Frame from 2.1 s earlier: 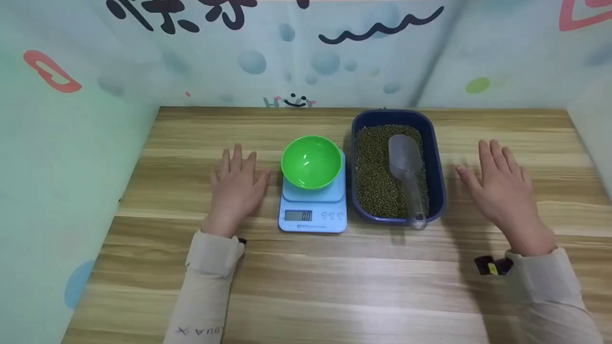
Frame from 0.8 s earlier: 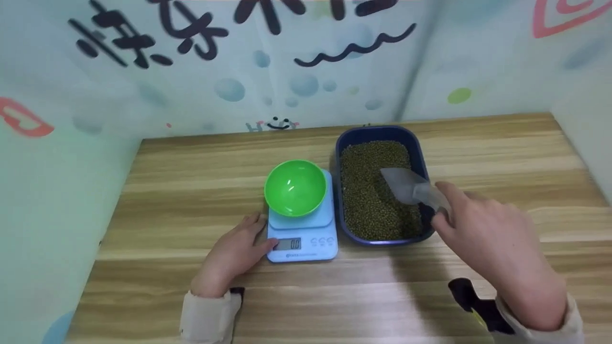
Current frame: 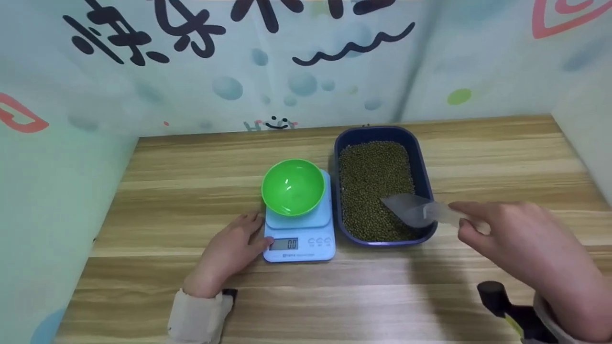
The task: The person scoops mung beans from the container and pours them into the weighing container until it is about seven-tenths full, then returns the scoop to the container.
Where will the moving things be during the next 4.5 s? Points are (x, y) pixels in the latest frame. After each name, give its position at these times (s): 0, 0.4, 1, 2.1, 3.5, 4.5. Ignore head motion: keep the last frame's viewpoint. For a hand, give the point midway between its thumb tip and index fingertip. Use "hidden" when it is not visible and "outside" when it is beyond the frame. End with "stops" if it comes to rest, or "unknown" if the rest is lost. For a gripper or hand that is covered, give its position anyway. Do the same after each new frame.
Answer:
translucent plastic scoop: (424, 211) (409, 202) (406, 199) (403, 199) (382, 175) (377, 182)
left hand: (267, 222) (276, 230) (277, 226) (276, 236) (275, 226) (270, 218)
right hand: (456, 207) (432, 199) (428, 196) (423, 199) (399, 176) (384, 193)

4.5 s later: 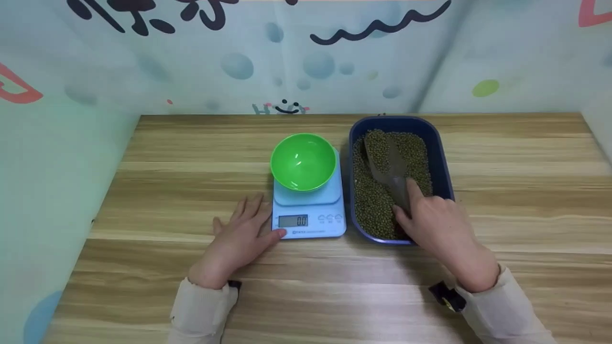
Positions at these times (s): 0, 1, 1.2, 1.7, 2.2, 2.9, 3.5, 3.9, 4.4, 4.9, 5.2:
translucent plastic scoop: (393, 176) (399, 172) (405, 167) (401, 162) (381, 152) (356, 152) (339, 169) (341, 167) (343, 161) (347, 158) (347, 157)
left hand: (278, 208) (270, 213) (270, 222) (266, 224) stops
right hand: (401, 187) (411, 184) (416, 180) (416, 177) (400, 168) (390, 178) (375, 181) (373, 176) (371, 167) (374, 163) (374, 161)

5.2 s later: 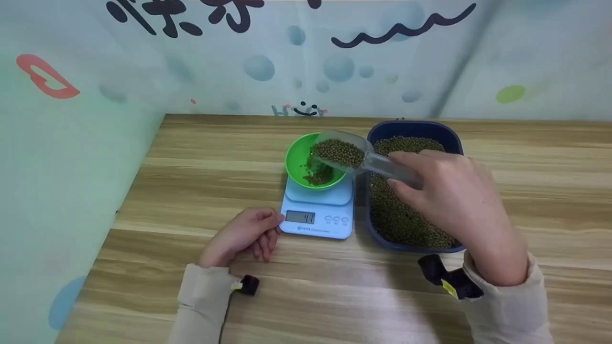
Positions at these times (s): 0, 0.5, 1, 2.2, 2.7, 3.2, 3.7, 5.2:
translucent plastic scoop: (364, 159) (364, 158) (357, 156) (356, 147) (356, 147) (377, 142) (445, 147) (430, 198)
right hand: (391, 163) (392, 162) (383, 164) (379, 152) (383, 152) (409, 155) (478, 158) (450, 190)

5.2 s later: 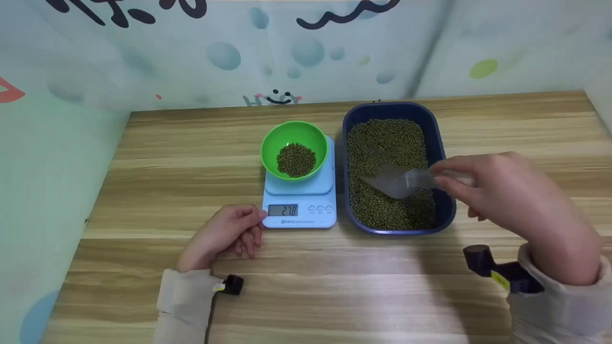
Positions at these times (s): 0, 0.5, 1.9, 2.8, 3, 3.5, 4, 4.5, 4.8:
translucent plastic scoop: (408, 180) (394, 174) (387, 163) (384, 166) (385, 167) (392, 162) (414, 141) (404, 138) (392, 132)
right hand: (427, 170) (411, 170) (405, 186) (399, 191) (402, 190) (408, 188) (427, 172) (428, 164) (417, 157)

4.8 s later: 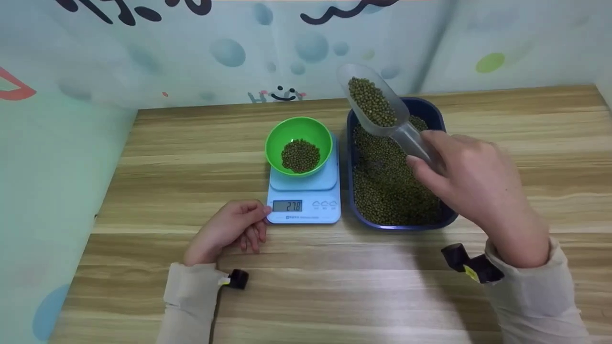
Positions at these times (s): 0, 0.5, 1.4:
translucent plastic scoop: (396, 126) (379, 124) (353, 117)
right hand: (421, 151) (400, 142) (380, 127)

